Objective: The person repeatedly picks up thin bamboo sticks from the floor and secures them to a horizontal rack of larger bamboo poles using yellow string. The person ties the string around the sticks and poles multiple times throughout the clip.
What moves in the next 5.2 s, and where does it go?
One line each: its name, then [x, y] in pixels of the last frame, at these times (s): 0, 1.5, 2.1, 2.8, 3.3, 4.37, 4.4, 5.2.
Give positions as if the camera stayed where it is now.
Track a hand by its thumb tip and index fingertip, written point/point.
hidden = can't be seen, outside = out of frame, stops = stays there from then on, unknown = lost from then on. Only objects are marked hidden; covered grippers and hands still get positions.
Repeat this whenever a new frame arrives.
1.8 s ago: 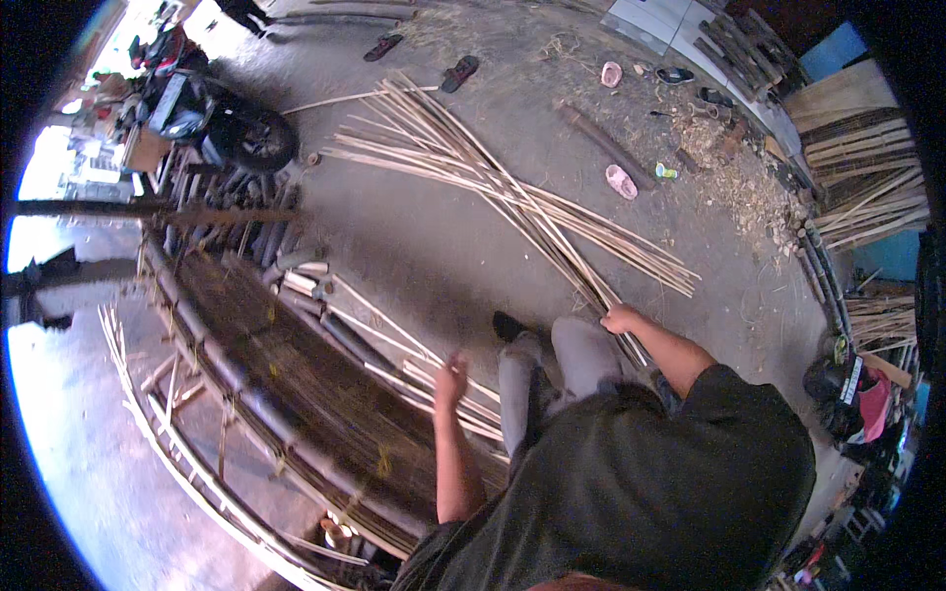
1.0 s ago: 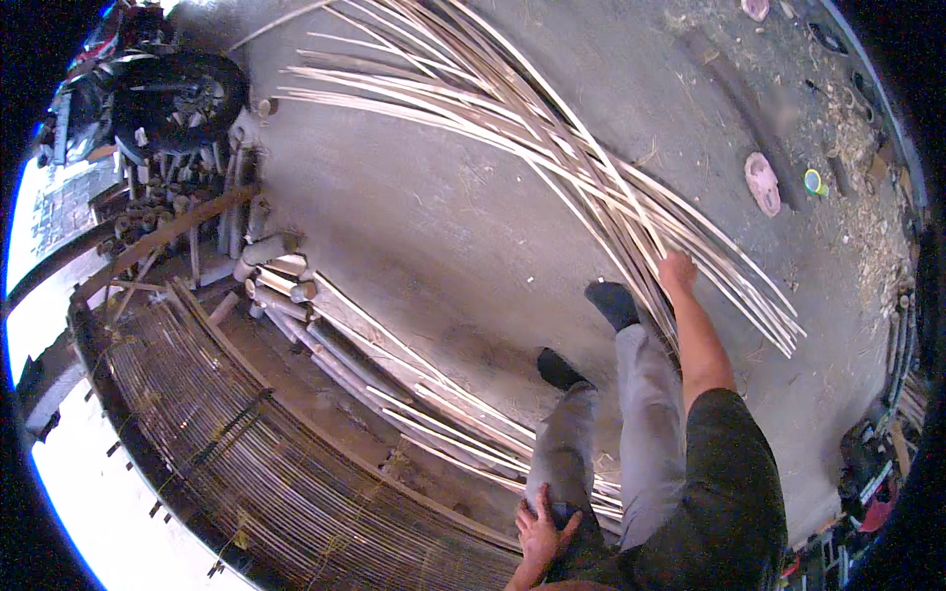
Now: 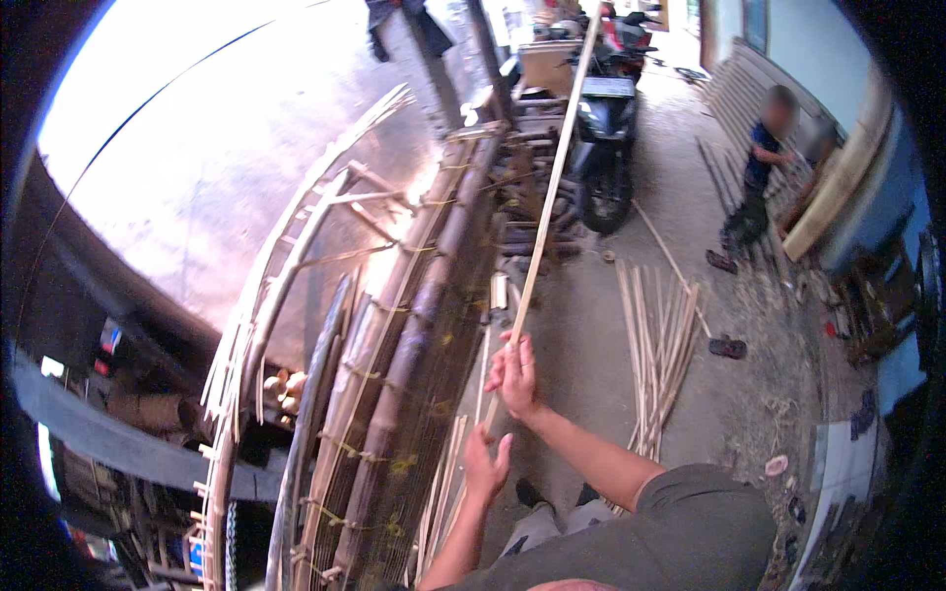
thin bamboo stick: [517, 328] hidden hidden hidden [423, 247] [421, 274] [422, 273] [431, 250]
left hand: [507, 442]/[487, 429] [421, 236]/[417, 235] [558, 177]/[554, 179] [452, 187]/[448, 196] [456, 181]/[454, 188] [458, 184]/[457, 191] [458, 182]/[458, 189] [476, 158]/[469, 162]
right hand: [513, 347]/[504, 342] [578, 295]/[579, 300] [629, 374]/[628, 383] [610, 242]/[611, 247] [555, 189]/[556, 194] [471, 175]/[474, 178] [483, 181]/[489, 183] [502, 127]/[500, 131]

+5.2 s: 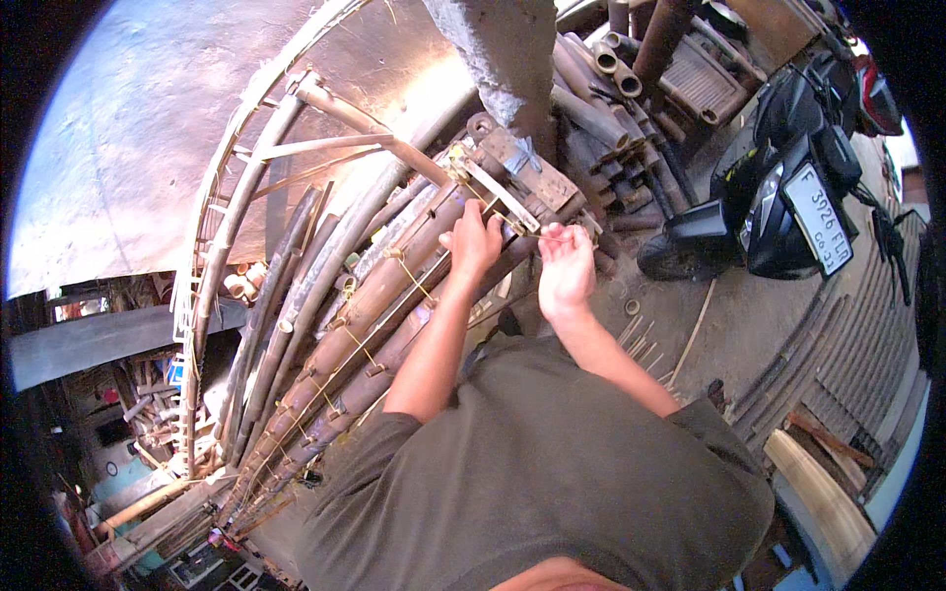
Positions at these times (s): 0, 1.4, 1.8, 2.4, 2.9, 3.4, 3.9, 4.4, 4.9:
thin bamboo stick: [352, 355] [361, 347] [369, 354] [305, 414] [305, 414] [308, 405] [291, 428] stops
yellow string bundle: hidden hidden [517, 232] [538, 314] hidden hidden hidden hidden hidden
yellow string bundle: hidden hidden hidden hidden hidden [342, 351] [291, 227] hidden hidden
left hand: [495, 217]/[483, 211] [493, 213]/[493, 209] [487, 217]/[490, 213] [430, 141]/[429, 144] [346, 330]/[344, 319] [371, 330]/[376, 322] [311, 269]/[324, 264] [306, 350]/[307, 340] [329, 372]/[335, 364]
right hand: [569, 230]/[558, 235] [447, 160]/[446, 156] [470, 210]/[481, 221] [521, 299]/[534, 297] [411, 380]/[403, 381] [315, 313]/[325, 304] [389, 400]/[408, 397] [361, 419]/[357, 419] [283, 365]/[298, 356]

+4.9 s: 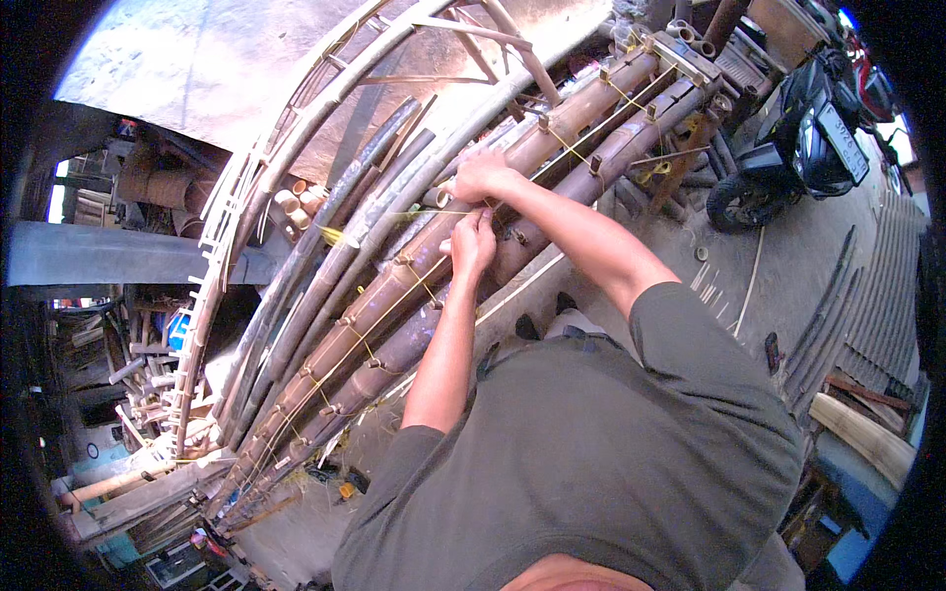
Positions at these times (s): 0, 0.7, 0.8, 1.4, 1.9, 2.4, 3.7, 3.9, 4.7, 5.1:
thin bamboo stick: [426, 276] [452, 245] [452, 245] [366, 338] [426, 279] [432, 272] [384, 317] [376, 324] [340, 364] [406, 294]
yellow string bundle: [334, 236] [451, 166] [453, 170] hidden hidden hidden hidden hidden hidden hidden
yellow string bundle: hidden [464, 328] [464, 328] [346, 325] [370, 337] [370, 337] hidden hidden hidden hidden
left hand: [485, 213]/[487, 212] [448, 161]/[446, 161] [444, 167]/[441, 165] [424, 283]/[422, 273] [419, 282]/[425, 279] [420, 279]/[425, 280] [368, 328]/[376, 323] [365, 332]/[372, 329] [313, 367]/[316, 363] [330, 370]/[331, 361]
right hand: [431, 189]/[445, 191] [515, 311]/[514, 294] [500, 328]/[496, 310] [375, 302]/[377, 290] [417, 215]/[421, 217] [408, 318]/[428, 324] [317, 311]/[336, 310] [356, 391]/[382, 386] [363, 409]/[355, 414] [287, 361]/[312, 354]

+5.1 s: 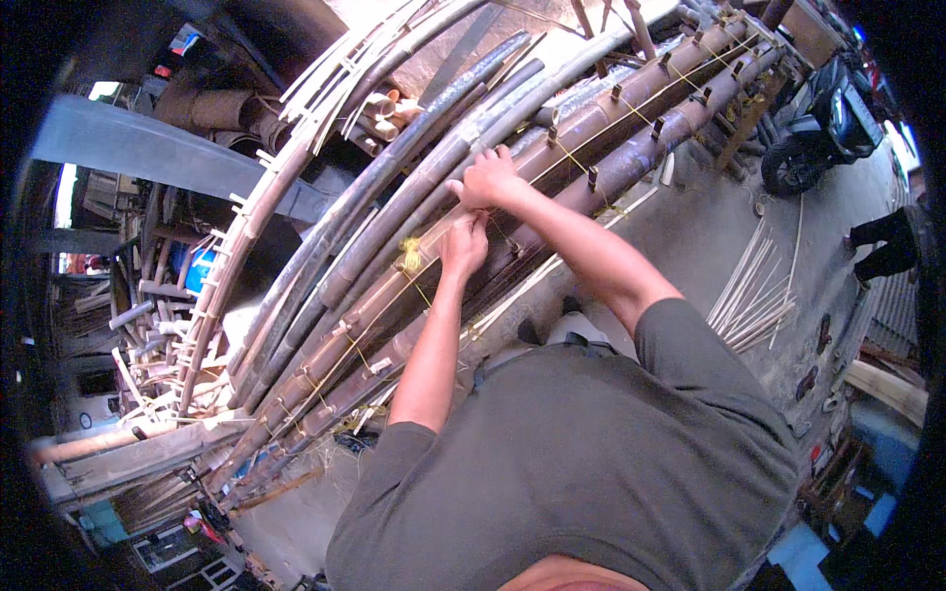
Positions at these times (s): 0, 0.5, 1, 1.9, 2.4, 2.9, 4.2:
thin bamboo stick: [535, 180] [493, 220] [493, 220] [472, 232] [463, 231] [431, 264] [376, 325]
yellow string bundle: [411, 256] [452, 177] hidden hidden hidden hidden hidden
yellow string bundle: hidden hidden hidden [356, 364] [362, 206] hidden hidden
yellow string bundle: hidden hidden hidden hidden [496, 340] [463, 372] hidden
left hand: [481, 219]/[477, 215] [459, 181]/[468, 186] [391, 230]/[393, 232] [403, 281]/[408, 279] [384, 239]/[383, 236] [369, 348]/[362, 333] [307, 370]/[309, 365]
right hand: [435, 193]/[463, 194] [485, 315]/[508, 312] [448, 345]/[442, 353] [432, 373]/[452, 370] [424, 389]/[425, 377] [305, 375]/[314, 371] [367, 418]/[359, 427]

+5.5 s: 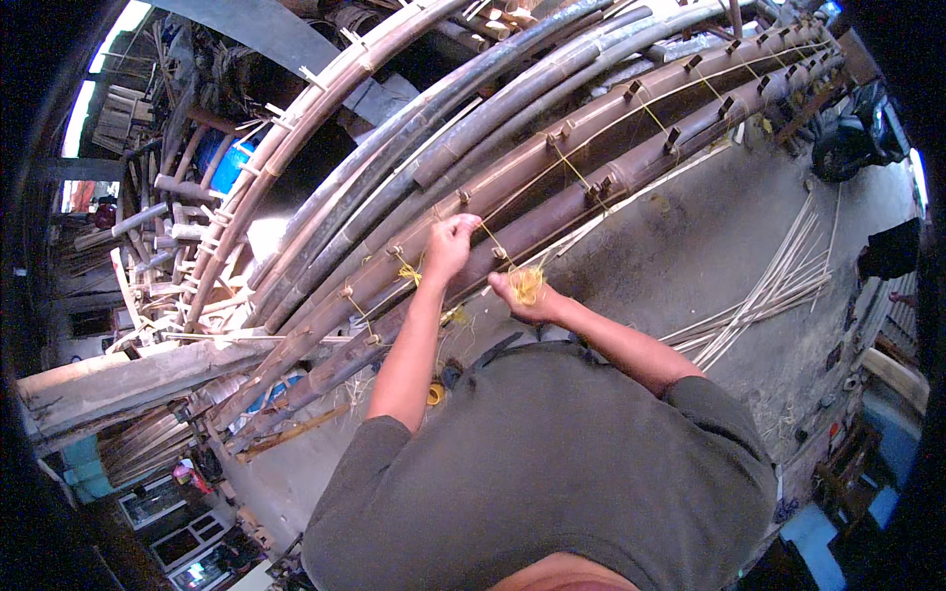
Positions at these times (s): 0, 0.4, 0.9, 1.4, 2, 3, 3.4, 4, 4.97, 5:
thin bamboo stick: [584, 143] [591, 132] [591, 132] [534, 178] [544, 178] [530, 180] [530, 192] [484, 209] [573, 140] [573, 140]
yellow string bundle: [409, 273] [441, 144] [430, 133] hidden hidden hidden hidden hidden hidden hidden
yellow string bundle: [526, 285] [519, 303] [528, 295] hidden hidden hidden hidden hidden hidden hidden
yellow string bundle: hidden hidden hidden [448, 317] [294, 337] [410, 159] hidden hidden hidden hidden
yellow string bundle: hidden hidden hidden hidden hidden hidden [374, 293] hidden [459, 303] [459, 305]
left hand: [474, 219]/[478, 218] [433, 150]/[436, 154] [442, 145]/[445, 144] [416, 280]/[414, 275] [422, 264]/[424, 265] [358, 216]/[359, 210] [380, 307]/[379, 301] [368, 302]/[375, 300] [348, 236]/[345, 242] [348, 231]/[344, 237]
right hand: [487, 289]/[501, 297] [483, 299]/[498, 304] [496, 275]/[501, 295] [480, 289]/[461, 297] [333, 260]/[348, 233] [418, 358]/[418, 346] [323, 324]/[325, 330] [362, 376]/[379, 368] [471, 306]/[466, 316] [482, 311]/[476, 319]

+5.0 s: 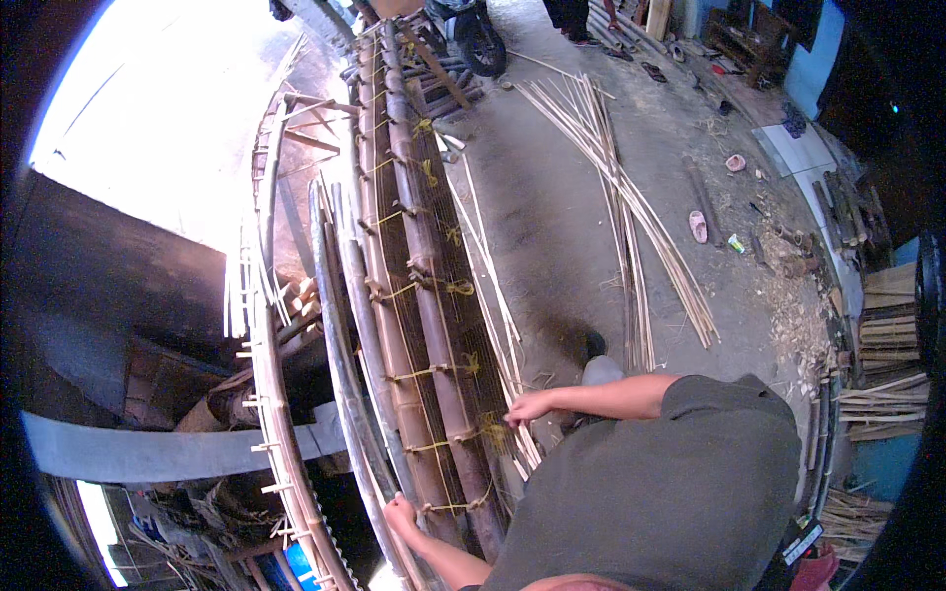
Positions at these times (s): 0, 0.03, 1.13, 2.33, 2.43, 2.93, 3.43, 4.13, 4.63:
thin bamboo stick: hidden hidden hidden [626, 194] [625, 200] [612, 153] [517, 44] [376, 160] [376, 127]
left hand: [397, 495]/[403, 502] [392, 491]/[397, 499] [541, 221]/[533, 229] [573, 220]/[559, 213] [574, 216]/[562, 209] [568, 227]/[553, 224] [522, 108]/[507, 107] [394, 258]/[396, 267] [344, 174]/[343, 184]
right hand: [501, 420]/[510, 429] [510, 413]/[518, 422] [638, 233]/[640, 241] [638, 217]/[640, 217] [636, 218]/[639, 217] [617, 170]/[619, 173] [519, 49]/[515, 45] [390, 184]/[386, 194] [433, 115]/[436, 123]

